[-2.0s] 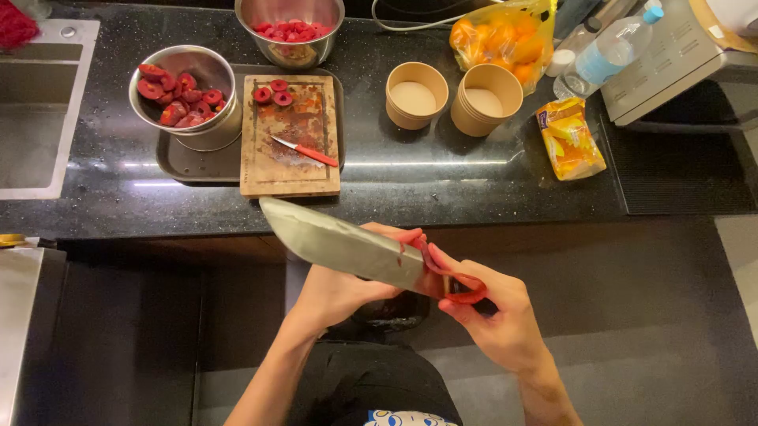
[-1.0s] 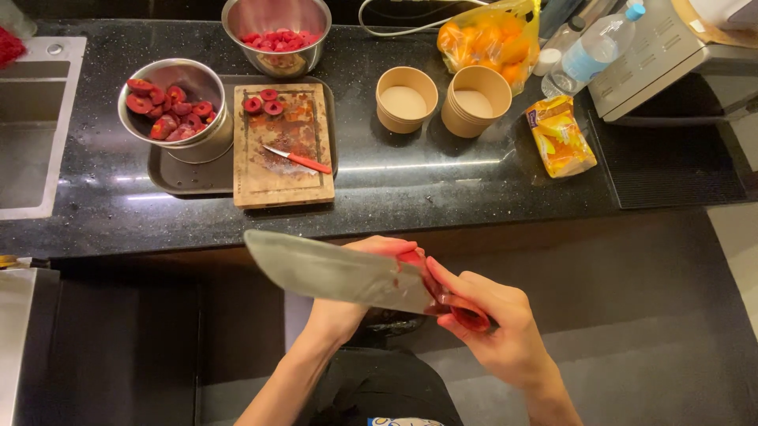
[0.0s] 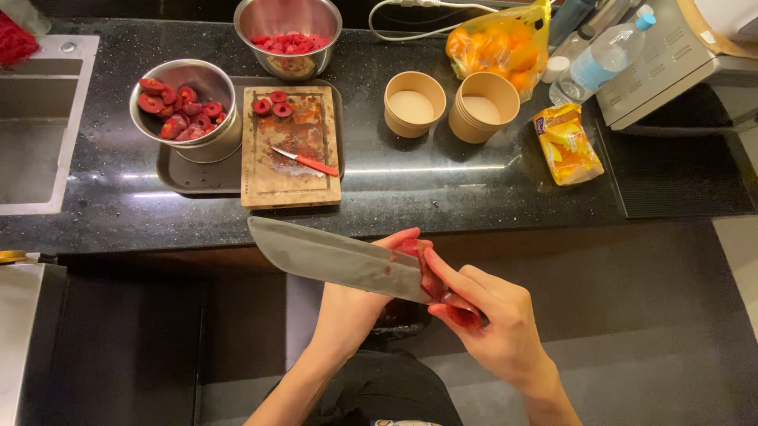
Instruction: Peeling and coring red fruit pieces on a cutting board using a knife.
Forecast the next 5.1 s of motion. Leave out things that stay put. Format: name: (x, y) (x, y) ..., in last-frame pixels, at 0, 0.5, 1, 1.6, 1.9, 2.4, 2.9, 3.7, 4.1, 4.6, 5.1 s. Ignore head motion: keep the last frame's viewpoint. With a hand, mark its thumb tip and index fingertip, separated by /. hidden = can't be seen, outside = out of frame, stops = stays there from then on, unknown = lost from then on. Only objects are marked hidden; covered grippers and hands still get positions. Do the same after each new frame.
large kitchen knife: (365, 267) (367, 259) (369, 269) (371, 257) (364, 273) (366, 271) (367, 269) (370, 256) (371, 263) (377, 264) (397, 248)
red plum half: (410, 248) (414, 249) (419, 249) (419, 248) (418, 253) (417, 254) (419, 249) (419, 248) (421, 250) (423, 249) (446, 252)
left hand: (407, 264)/(413, 232) (406, 288)/(417, 231) (405, 263)/(416, 237) (407, 286)/(412, 240) (409, 272)/(421, 239) (402, 299)/(415, 239) (414, 280)/(418, 239) (409, 291)/(413, 243) (414, 281)/(417, 240) (420, 288)/(414, 238) (439, 291)/(434, 247)
right hand: (429, 310)/(429, 250) (434, 308)/(438, 251) (434, 310)/(442, 247) (439, 308)/(441, 257) (433, 312)/(436, 256) (440, 318)/(444, 251) (443, 308)/(439, 257) (435, 302)/(437, 253) (437, 308)/(454, 240) (439, 317)/(449, 257) (463, 310)/(463, 269)

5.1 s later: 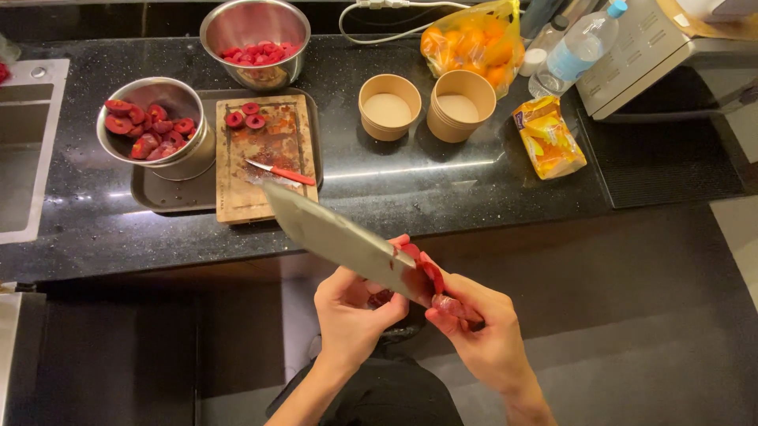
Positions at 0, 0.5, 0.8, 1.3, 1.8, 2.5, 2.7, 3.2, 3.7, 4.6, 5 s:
large kitchen knife: (361, 251) (423, 268) (405, 277) (428, 203) (372, 153) (362, 128) (351, 117) (271, 161) (327, 246) (240, 349) (250, 361)
red plum half: (409, 252) (340, 263) (258, 289) (214, 193) hidden hidden hidden hidden hidden hidden hidden
red plum half: (255, 121) (255, 121) (255, 121) (255, 121) (255, 121) (280, 136) (289, 142) (319, 161) (371, 237) (284, 314) (308, 302)
left hand: (404, 292)/(396, 248) (346, 281)/(329, 248) (265, 300)/(245, 278) (215, 194)/(208, 179) (267, 53)/(249, 38) (269, 129)/(277, 112) (270, 130)/(276, 119) (320, 187)/(317, 153) (374, 273)/(358, 236) (298, 357)/(275, 305) (321, 352)/(301, 294)
right hand: (430, 309)/(429, 267) (448, 295)/(436, 269) (438, 294)/(440, 261) (451, 249)/(451, 196) (372, 196)/(398, 162) (352, 162)/(378, 133) (343, 161)/(366, 130) (321, 197)/(331, 156) (393, 287)/(390, 237) (333, 350)/(307, 299) (341, 370)/(325, 299)

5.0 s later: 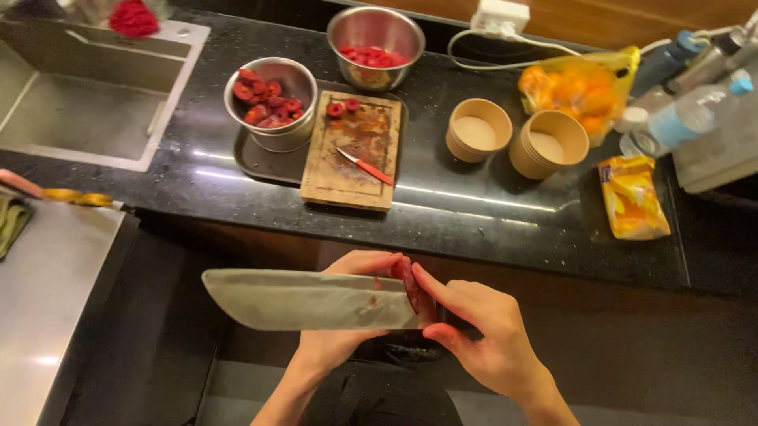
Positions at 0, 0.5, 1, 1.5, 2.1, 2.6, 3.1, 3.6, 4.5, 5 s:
large kitchen knife: (343, 302) (385, 286) (409, 289) (407, 299) (405, 299) (411, 296) (405, 299) (402, 313) (395, 324) (400, 308)
red plum half: (400, 267) (436, 275) (464, 281) (469, 292) (462, 293) (472, 293) (467, 287) (466, 300) (455, 305) (457, 290)
left hand: (400, 316)/(395, 260) (420, 321)/(435, 265) (450, 328)/(465, 267) (449, 336)/(474, 280) (440, 318)/(455, 281) (452, 309)/(473, 284) (448, 314)/(466, 272) (440, 303)/(468, 292) (430, 308)/(453, 291) (448, 294)/(465, 274)
right hand: (419, 335)/(419, 268) (455, 337)/(457, 282) (467, 347)/(483, 288) (474, 361)/(488, 300) (472, 355)/(481, 296) (481, 357)/(488, 299) (472, 356)/(490, 294) (481, 369)/(481, 307) (471, 375)/(477, 306) (464, 357)/(483, 299)

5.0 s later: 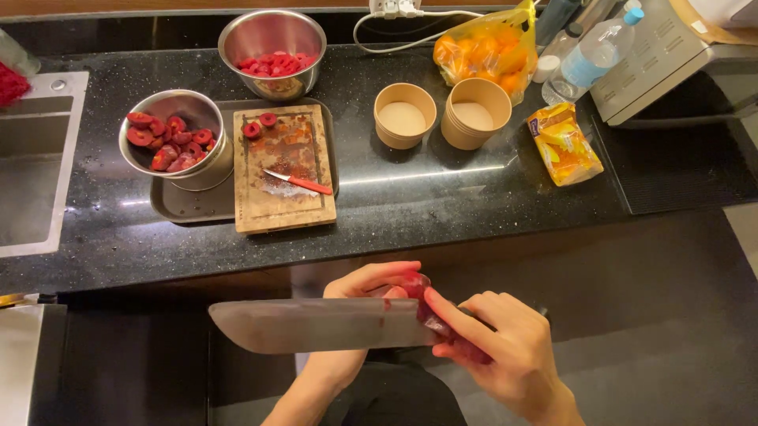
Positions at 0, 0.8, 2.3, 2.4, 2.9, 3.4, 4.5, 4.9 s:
large kitchen knife: (355, 324) (355, 285) (376, 293) (379, 284) (384, 281) (382, 307) (433, 276) (411, 304)
red plum half: (412, 284) (416, 271) (428, 271) (430, 268) (438, 270) (434, 283) (368, 282) (323, 300)
left hand: (402, 294)/(416, 266) (412, 313)/(404, 261) (420, 285)/(422, 252) (428, 290)/(426, 254) (433, 302)/(427, 269) (422, 300)/(434, 272) (358, 290)/(365, 271) (312, 310)/(317, 294)
right hand: (431, 353)/(433, 292) (433, 332)/(436, 273) (444, 339)/(451, 272) (444, 333)/(453, 266) (452, 333)/(461, 268) (450, 346)/(455, 288) (468, 312)/(455, 294) (425, 316)/(431, 279)

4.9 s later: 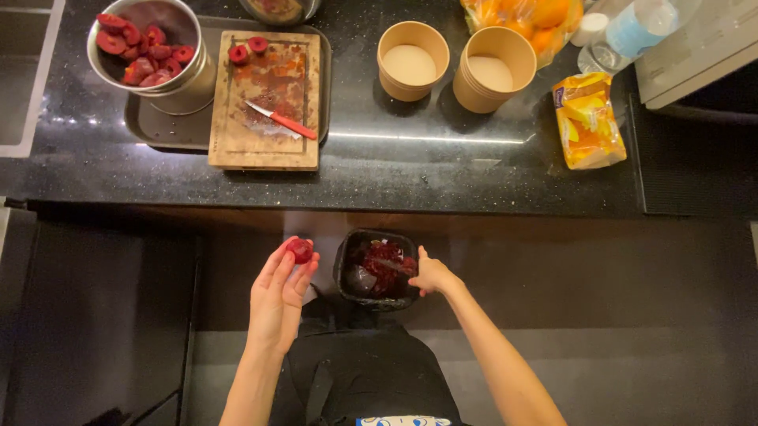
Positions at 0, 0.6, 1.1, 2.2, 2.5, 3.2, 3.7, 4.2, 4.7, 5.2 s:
large kitchen knife: (400, 267) (416, 261) (444, 172) (326, 172) (341, 239) (414, 246) (312, 236) (300, 228) (304, 266) (291, 292)
red plum half: (300, 250) (205, 160) hidden hidden hidden hidden hidden hidden hidden hidden
red plum half: (239, 53) (239, 53) (239, 53) (374, 175) (397, 241) (336, 247) (350, 240) (344, 235) (343, 255) (331, 281)
left hand: (286, 258)/(296, 242) (192, 165)/(204, 148) outside (373, 195)/(386, 175) (394, 252)/(396, 238) (333, 246)/(340, 240) (347, 250)/(357, 237) (345, 243)/(357, 231) (340, 260)/(362, 249) (324, 275)/(354, 267)
right hand: (412, 282)/(426, 246) (442, 290)/(435, 269) (441, 241)/(450, 202) (371, 238)/(395, 177) (396, 299)/(415, 244) (422, 287)/(420, 256) (352, 296)/(370, 245) (351, 292)/(370, 239) (367, 325)/(385, 262) (377, 353)/(380, 280)

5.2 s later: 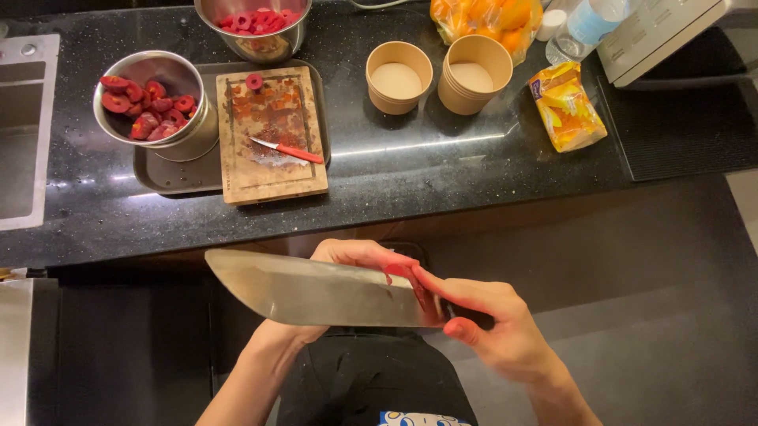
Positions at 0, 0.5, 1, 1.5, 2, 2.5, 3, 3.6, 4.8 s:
large kitchen knife: (353, 296) (344, 290) (348, 301) (329, 311) (331, 317) (342, 300) (352, 287) (339, 309) (428, 238)
red plum half: (399, 271) (409, 256) (406, 269) (399, 273) (403, 278) (408, 285) (409, 279) (409, 273) (381, 248)
left hand: (381, 275)/(403, 264) (396, 281)/(403, 242) (386, 295)/(404, 259) (387, 291)/(401, 244) (393, 304)/(407, 258) (388, 341)/(409, 268) (397, 327)/(417, 275) (400, 296)/(413, 250) (379, 266)/(379, 231)
right hand: (445, 333)/(428, 272) (422, 328)/(431, 254) (443, 347)/(434, 264) (427, 350)/(426, 281) (440, 358)/(428, 280) (442, 347)/(430, 286) (442, 336)/(432, 279) (439, 340)/(437, 273) (455, 270)/(440, 288)

